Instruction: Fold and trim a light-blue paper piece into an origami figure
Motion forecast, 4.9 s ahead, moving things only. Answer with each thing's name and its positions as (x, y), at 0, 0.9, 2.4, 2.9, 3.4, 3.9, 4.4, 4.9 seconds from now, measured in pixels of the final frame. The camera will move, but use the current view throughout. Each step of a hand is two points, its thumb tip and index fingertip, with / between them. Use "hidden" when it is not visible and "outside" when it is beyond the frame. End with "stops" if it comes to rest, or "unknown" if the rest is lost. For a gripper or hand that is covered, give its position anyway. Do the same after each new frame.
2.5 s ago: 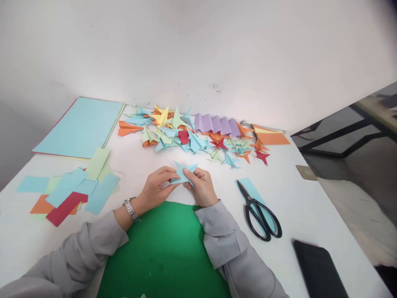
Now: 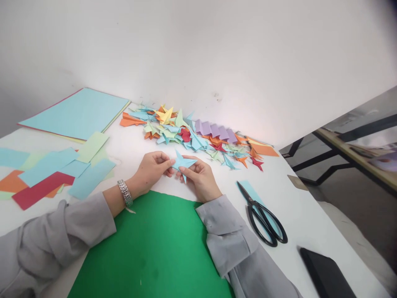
left hand: (180, 161)/(172, 164) (180, 160)/(171, 163) (181, 164)/(174, 166) (180, 162)/(172, 165) (180, 159)/(172, 159) (182, 166)/(174, 159) (183, 169)/(177, 159) (182, 170)/(177, 159)
right hand: (179, 167)/(181, 158) (177, 168)/(181, 159) (178, 169)/(180, 159) (179, 169)/(180, 159) (179, 169)/(180, 159) (181, 165)/(179, 166) (179, 171)/(179, 162) (177, 171)/(178, 161)

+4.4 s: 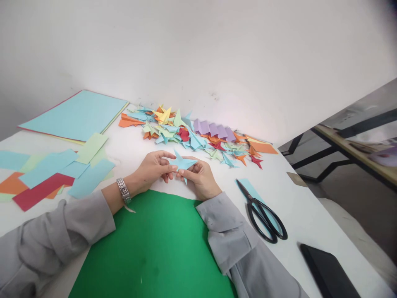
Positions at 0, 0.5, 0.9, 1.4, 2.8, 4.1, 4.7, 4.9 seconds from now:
left hand: (182, 167)/(175, 159) (181, 169)/(176, 158) (179, 168)/(175, 158) (179, 168)/(176, 158) (180, 165)/(176, 155) (177, 159)/(167, 150) (179, 165)/(173, 157) (181, 168)/(175, 165)
right hand: (177, 170)/(178, 161) (176, 170)/(177, 160) (178, 171)/(178, 165) (177, 171)/(180, 169) (182, 161)/(184, 155) (182, 162)/(185, 145) (181, 164)/(176, 156) (182, 163)/(177, 157)

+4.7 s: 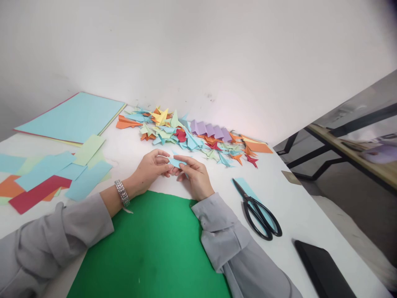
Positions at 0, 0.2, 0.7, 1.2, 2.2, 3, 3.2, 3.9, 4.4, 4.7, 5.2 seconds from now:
left hand: (176, 166)/(170, 158) (178, 169)/(172, 166) (178, 168)/(175, 163) (177, 167)/(176, 165) (176, 167)/(173, 167) (175, 164)/(167, 162) (175, 163)/(167, 161) (176, 164)/(166, 161) (173, 162)/(166, 159) (171, 162)/(167, 159) (174, 169)/(171, 160)
right hand: (178, 164)/(173, 157) (179, 163)/(174, 158) (176, 164)/(176, 155) (182, 163)/(179, 159) (173, 167)/(174, 164) (172, 168)/(171, 163) (171, 169)/(171, 163) (171, 169)/(171, 163) (172, 169)/(173, 162) (173, 169)/(174, 162) (171, 173)/(171, 165)

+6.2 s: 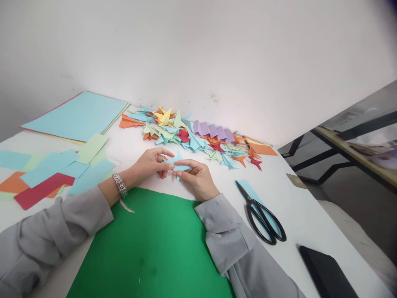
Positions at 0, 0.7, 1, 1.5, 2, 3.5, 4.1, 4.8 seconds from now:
left hand: (176, 166)/(174, 158) (177, 170)/(175, 160) (175, 167)/(176, 159) (176, 167)/(175, 159) (175, 168)/(176, 161) (179, 173)/(178, 156) (179, 169)/(175, 160) (180, 168)/(172, 160)
right hand: (174, 173)/(174, 164) (173, 173)/(173, 165) (174, 173)/(175, 164) (172, 171)/(173, 164) (174, 172)/(175, 163) (184, 160)/(185, 155) (178, 164)/(178, 170) (173, 167)/(177, 172)

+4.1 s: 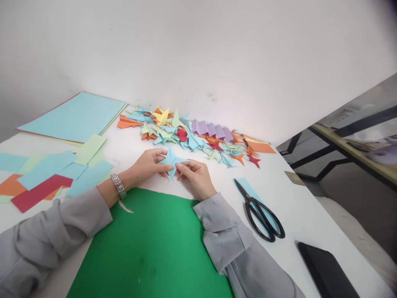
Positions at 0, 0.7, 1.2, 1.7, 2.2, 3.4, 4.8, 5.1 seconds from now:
left hand: (177, 168)/(173, 160) (178, 168)/(171, 160) (177, 170)/(172, 157) (175, 172)/(174, 153) (174, 171)/(173, 155) (172, 161)/(165, 146) (173, 165)/(171, 161) (175, 164)/(172, 165)

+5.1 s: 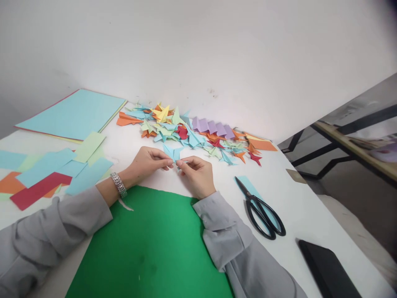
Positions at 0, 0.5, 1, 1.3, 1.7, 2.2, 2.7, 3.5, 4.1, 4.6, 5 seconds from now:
right hand: (176, 160)/(179, 163) (175, 160)/(180, 164) (175, 160)/(183, 166) (174, 161)/(182, 166) (174, 161)/(182, 166) (175, 160)/(183, 166) (175, 161)/(182, 167) (174, 161)/(182, 167) (172, 166)/(180, 159) (174, 165)/(183, 157) (172, 167)/(180, 154)

